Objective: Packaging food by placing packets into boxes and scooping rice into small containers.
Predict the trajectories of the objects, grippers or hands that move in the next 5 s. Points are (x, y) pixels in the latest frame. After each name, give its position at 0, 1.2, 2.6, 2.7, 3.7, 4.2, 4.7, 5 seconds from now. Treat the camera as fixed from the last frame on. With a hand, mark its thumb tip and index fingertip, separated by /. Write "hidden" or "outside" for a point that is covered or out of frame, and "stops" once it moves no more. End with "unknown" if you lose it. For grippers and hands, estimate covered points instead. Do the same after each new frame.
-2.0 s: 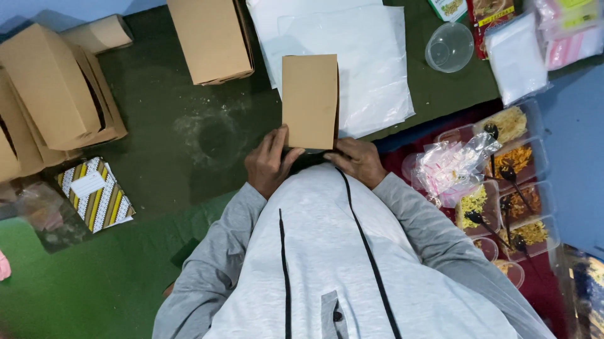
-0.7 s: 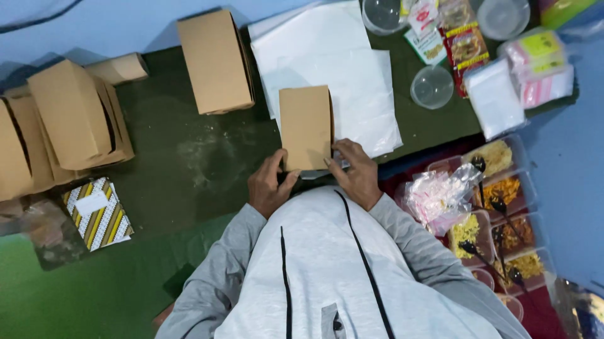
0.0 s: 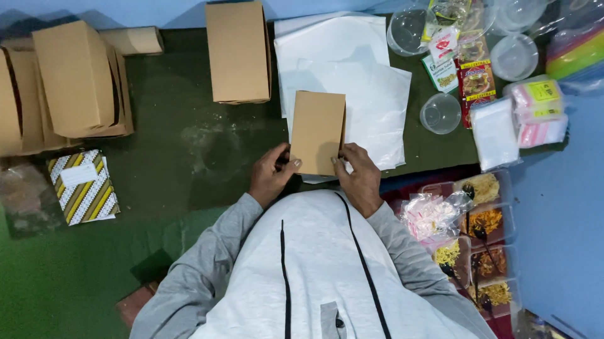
brown cardboard food box: (317, 133) (315, 135) (298, 77) (284, 69) (233, 48) stops
white wrapping sheet: (363, 115) (363, 115) (363, 115) (363, 115) (363, 115) (363, 115) (363, 115) (343, 123)
left hand: (300, 163)/(290, 145) (303, 147)/(286, 129) (293, 140)/(262, 96) (283, 134)/(247, 89) (230, 83)/(206, 64) (223, 80)/(205, 63) (207, 123)/(195, 115) (226, 135)/(212, 125)
right hand: (335, 157)/(338, 150) (324, 127)/(333, 105) (312, 65)/(327, 36) (297, 56)/(313, 26) (243, 101)/(263, 46) (254, 99)/(265, 59) (346, 86)/(347, 72) (357, 78)/(359, 58)

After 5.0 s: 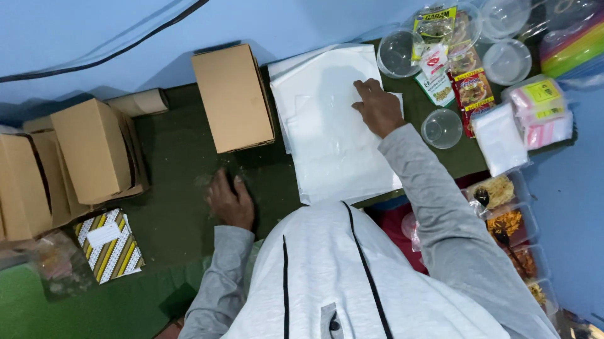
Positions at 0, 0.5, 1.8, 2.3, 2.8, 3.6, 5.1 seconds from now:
white wrapping sheet: (347, 149) (344, 150) (342, 152) (344, 151) (342, 130) (343, 130) (346, 124)
left hand: (236, 177)/(222, 168) (239, 176)/(227, 169) (241, 175)/(233, 170) stops
right hand: (355, 102)/(355, 83) (342, 105)/(344, 85) (335, 119)/(334, 118) (336, 119)/(335, 115) (334, 95)/(332, 92) (325, 109)/(346, 76) (355, 111)/(370, 88)

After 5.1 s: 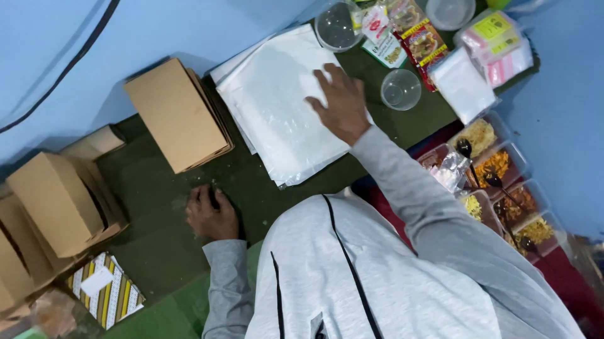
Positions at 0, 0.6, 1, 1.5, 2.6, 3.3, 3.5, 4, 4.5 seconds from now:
small clear plastic cup: (401, 89) (400, 93) (392, 93) (368, 149) (392, 247) (442, 285) (430, 284) (438, 289) (493, 321)
left hand: (217, 189)/(206, 185) (220, 190)/(213, 185) (238, 200)/(229, 196) (282, 218)/(277, 205) (400, 241)/(399, 240) (457, 287)/(454, 268) (444, 276)/(442, 271) (448, 280)/(443, 276) (503, 313)/(495, 307)
right hand: (307, 98)/(315, 71) (412, 95)/(415, 97) (409, 98)/(407, 114) (383, 159)/(383, 159) (415, 262)/(402, 247) (459, 296)/(446, 291) (450, 296)/(439, 286) (461, 306)/(459, 289) outside/(510, 323)

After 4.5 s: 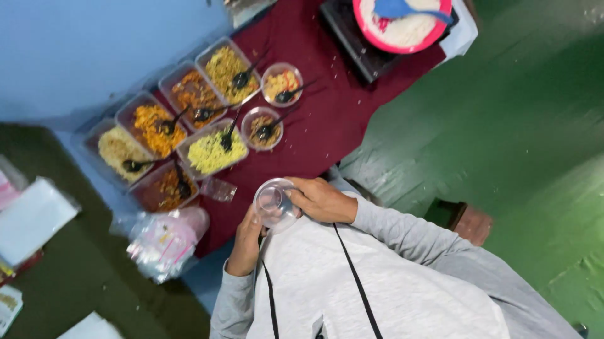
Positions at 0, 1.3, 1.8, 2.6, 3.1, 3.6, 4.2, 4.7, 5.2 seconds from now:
small clear plastic cup: (277, 203) (306, 158) (355, 101) (321, 124) (324, 123) (329, 113) (356, 67) (363, 60) (366, 62)
blue rice paddle: (401, 8) (401, 8) (401, 8) (380, 6) (376, 11) (384, 13) outside outside (398, 3)
left hand: (258, 210)/(267, 192) (275, 159)/(294, 131) (325, 101)/(343, 76) (296, 124)/(314, 104) (299, 118)/(319, 106) (303, 107)/(325, 98) (336, 52)/(351, 57) (343, 44)/(359, 47) (346, 45)/(364, 49)
right hand: (287, 192)/(275, 189) (313, 144)/(312, 140) (370, 86)/(354, 70) (409, 22)/(415, 14) (407, 20)/(414, 23) (405, 17)/(415, 24) (407, 18)/(407, 7) (415, 11)/outside (413, 29)/(413, 22)

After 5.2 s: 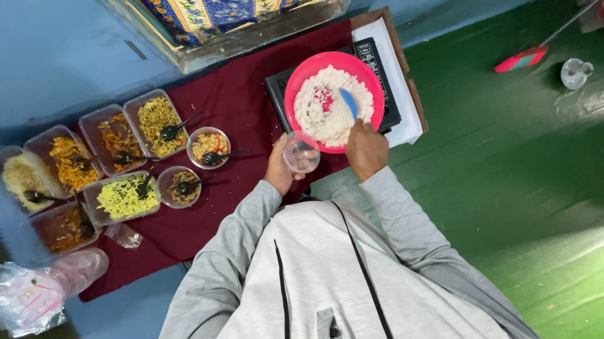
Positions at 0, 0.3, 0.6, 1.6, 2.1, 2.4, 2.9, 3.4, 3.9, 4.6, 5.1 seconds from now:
small clear plastic cup: (301, 153) (304, 153) (304, 154) (307, 157) (307, 158) (306, 157) (308, 157) (307, 156) (307, 156) (310, 159) (311, 159)
blue rice paddle: (349, 104) (350, 103) (355, 98) (347, 94) (336, 107) (337, 107) (352, 98) (327, 114) (328, 120) (322, 120) (328, 114)
left hand: (282, 134)/(305, 137) (286, 135)/(307, 139) (286, 136)/(308, 140) (290, 138)/(312, 143) (291, 139)/(311, 144) (290, 139)/(312, 143) (292, 137)/(310, 149) (291, 137)/(309, 147) (288, 137)/(310, 145) (292, 139)/(309, 151) (293, 140)/(310, 152)
right hand: (356, 133)/(360, 124) (354, 131)/(360, 123) (359, 125)/(366, 119) (354, 123)/(360, 116) (348, 132)/(352, 124) (350, 134)/(352, 123) (357, 126)/(362, 123) (340, 140)/(342, 129) (342, 145)/(343, 134) (336, 142)/(341, 138) (343, 137)/(344, 133)

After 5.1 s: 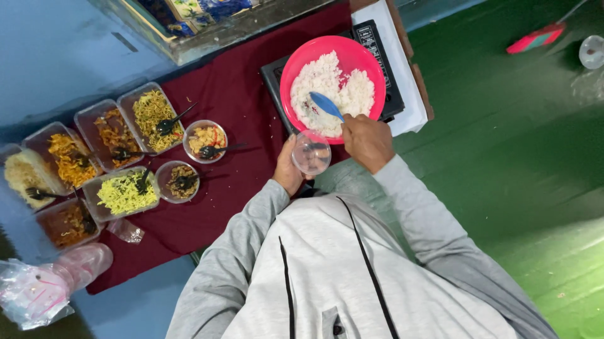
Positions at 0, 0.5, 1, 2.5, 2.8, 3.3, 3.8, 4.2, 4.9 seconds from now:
small clear plastic cup: (311, 153) (311, 156) (311, 157) (300, 153) (295, 147) (297, 147) (295, 151) (296, 147) (286, 143)
blue rice paddle: (327, 105) (329, 106) (335, 104) (344, 82) (331, 84) (328, 101) (339, 99) (341, 94) (342, 96)
left hand: (292, 134)/(310, 145) (291, 136)/(310, 147) (291, 136)/(311, 146) (278, 137)/(304, 142) (272, 132)/(299, 134) (274, 129)/(300, 134) (272, 133)/(298, 139) (274, 128)/(300, 135) (256, 129)/(289, 132)
right hand: (343, 129)/(345, 125) (348, 132)/(353, 133) (354, 130)/(354, 124) (354, 105)/(361, 102) (347, 104)/(350, 98) (340, 115)/(342, 118) (353, 113)/(350, 113) (357, 109)/(354, 112) (358, 111)/(355, 111)

